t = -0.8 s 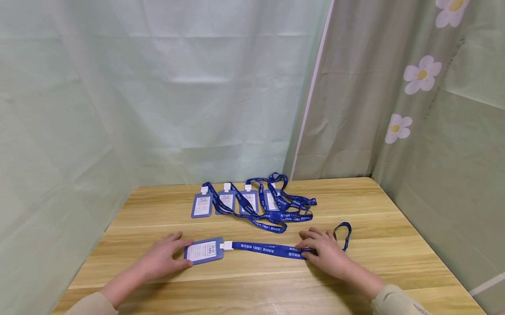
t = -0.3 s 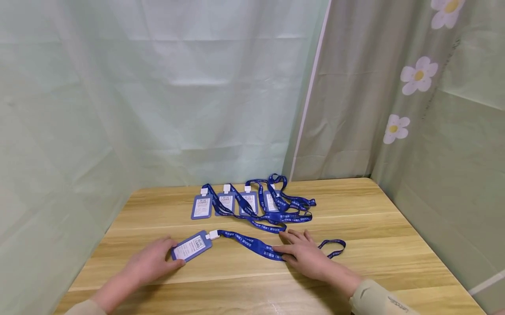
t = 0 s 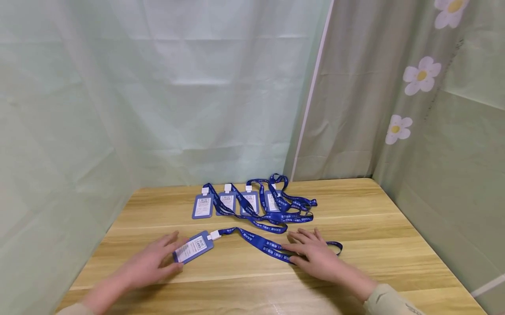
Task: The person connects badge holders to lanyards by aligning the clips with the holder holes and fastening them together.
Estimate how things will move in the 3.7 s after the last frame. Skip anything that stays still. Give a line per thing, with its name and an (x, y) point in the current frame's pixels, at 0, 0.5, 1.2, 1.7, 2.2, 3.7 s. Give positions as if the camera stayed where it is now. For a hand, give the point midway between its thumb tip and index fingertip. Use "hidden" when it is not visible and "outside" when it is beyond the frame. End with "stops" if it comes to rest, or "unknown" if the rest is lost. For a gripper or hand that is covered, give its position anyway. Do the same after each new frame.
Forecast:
blue badge holder with blue lanyard: (245, 234) (244, 235) (214, 231) (214, 231) (206, 228) (196, 213)
left hand: (177, 254) (174, 269) (160, 263) (157, 265) (155, 264) (171, 218)
right hand: (278, 254) (296, 270) (257, 257) (276, 264) (264, 278) (237, 254)

